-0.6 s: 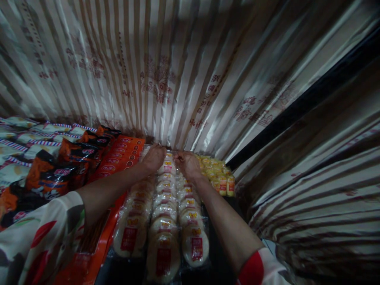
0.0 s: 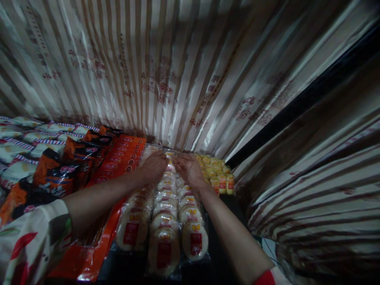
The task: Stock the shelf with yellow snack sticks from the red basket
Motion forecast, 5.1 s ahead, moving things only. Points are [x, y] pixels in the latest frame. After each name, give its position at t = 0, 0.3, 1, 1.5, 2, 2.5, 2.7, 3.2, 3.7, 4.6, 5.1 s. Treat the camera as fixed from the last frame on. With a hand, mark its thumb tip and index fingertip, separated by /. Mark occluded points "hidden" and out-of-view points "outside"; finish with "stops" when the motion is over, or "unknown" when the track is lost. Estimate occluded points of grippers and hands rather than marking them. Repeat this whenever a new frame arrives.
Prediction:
left hand: [166, 168]/[164, 168] [165, 167]/[164, 168] [167, 171]/[165, 173] [164, 174]/[164, 176] [163, 170]/[165, 170] [164, 170]/[165, 170] [167, 176]/[164, 179] [163, 180]/[164, 181] [164, 177]/[164, 178] [164, 189]/[163, 188] [164, 186]/[163, 186]
right hand: [175, 164]/[173, 166] [175, 168]/[172, 169] [175, 165]/[174, 166] [175, 166]/[173, 165] [176, 175]/[174, 172] [176, 172]/[174, 172] [176, 171]/[173, 171] [178, 172]/[175, 170] [180, 181]/[177, 183] [177, 181]/[175, 183] [175, 189]/[177, 192]

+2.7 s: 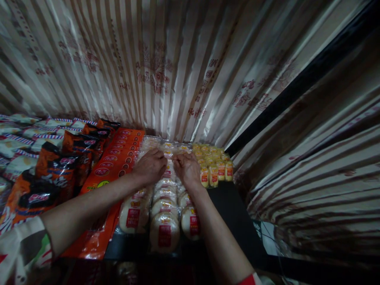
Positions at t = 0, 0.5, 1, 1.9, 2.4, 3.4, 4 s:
left hand: [166, 165]/[163, 168] [162, 169]/[163, 170] [163, 166]/[163, 167] [164, 177]/[163, 176] [163, 174]/[162, 174] [162, 188]/[163, 187] [163, 203]/[161, 207]
right hand: [174, 160]/[172, 160] [177, 160]/[174, 159] [179, 169]/[176, 171] [176, 169]/[174, 171] [174, 177]/[176, 179] [174, 182]/[174, 182] [173, 187]/[174, 190]

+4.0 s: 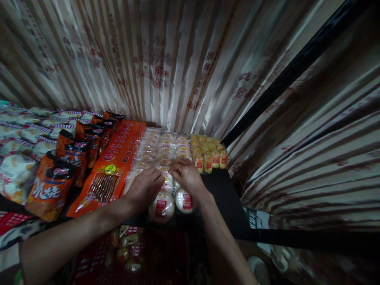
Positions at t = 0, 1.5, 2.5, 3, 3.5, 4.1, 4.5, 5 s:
left hand: [161, 182]/[160, 185] [163, 206]/[169, 195] unknown
right hand: [171, 170]/[171, 173] [169, 171]/[170, 170] [201, 145]/[195, 145] [198, 149]/[194, 146] [194, 147]/[189, 144] [189, 135]/[187, 136] stops

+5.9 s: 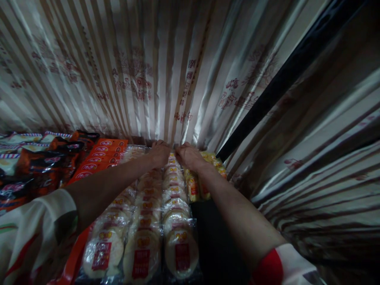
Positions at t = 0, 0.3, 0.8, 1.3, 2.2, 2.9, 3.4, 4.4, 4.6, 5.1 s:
left hand: [167, 156]/[167, 157] [167, 153]/[167, 157] [166, 152]/[166, 154] [168, 152]/[167, 153] [166, 175]/[167, 175] [168, 172]/[167, 173] [167, 172]/[167, 171] [175, 187]/[171, 180] [172, 184]/[170, 180] [169, 181]/[170, 180]
right hand: [178, 156]/[176, 154] [178, 153]/[177, 151] [176, 158]/[174, 161] [176, 163]/[175, 164] [176, 169]/[175, 170] [176, 172]/[174, 173] [178, 170]/[177, 172] [182, 182]/[176, 181] [181, 183]/[175, 178] [181, 179]/[177, 175]

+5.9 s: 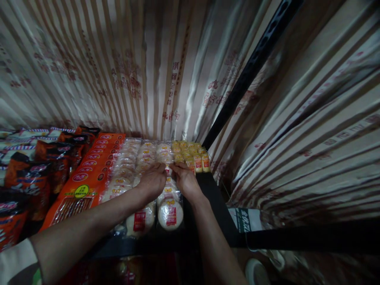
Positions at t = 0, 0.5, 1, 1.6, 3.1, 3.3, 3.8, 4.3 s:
row of wrapped round rice crackers: [168, 181] [167, 182] [167, 182] [167, 179] [166, 176] stops
left hand: [164, 177]/[165, 175] [162, 178]/[164, 176] [162, 169]/[164, 169] [173, 220]/[178, 204] [172, 223]/[178, 211] [174, 226]/[179, 216] [174, 227]/[179, 219] [174, 227]/[177, 221]
right hand: [176, 173]/[167, 167] [180, 177]/[176, 174] [177, 174]/[176, 174] [176, 172]/[174, 173] [177, 178]/[180, 182] [176, 186]/[180, 189] [176, 185]/[179, 188] [176, 182]/[179, 186]

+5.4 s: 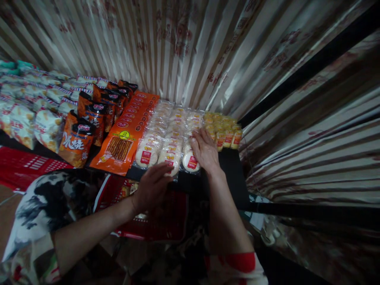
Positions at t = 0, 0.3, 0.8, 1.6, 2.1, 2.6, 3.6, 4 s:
left hand: [167, 184]/[174, 181] [181, 146]/[183, 135] [187, 145]/[187, 134] [187, 145]/[189, 133] [181, 159]/[183, 144] [183, 161]/[181, 145] [183, 160]/[181, 144] [179, 154]/[179, 142]
right hand: [192, 140]/[193, 132] [192, 140]/[193, 132] [190, 141]/[192, 133] [190, 141]/[193, 131] [184, 139]/[187, 129] [181, 143]/[185, 131] [183, 141]/[186, 132] [180, 139]/[182, 129]

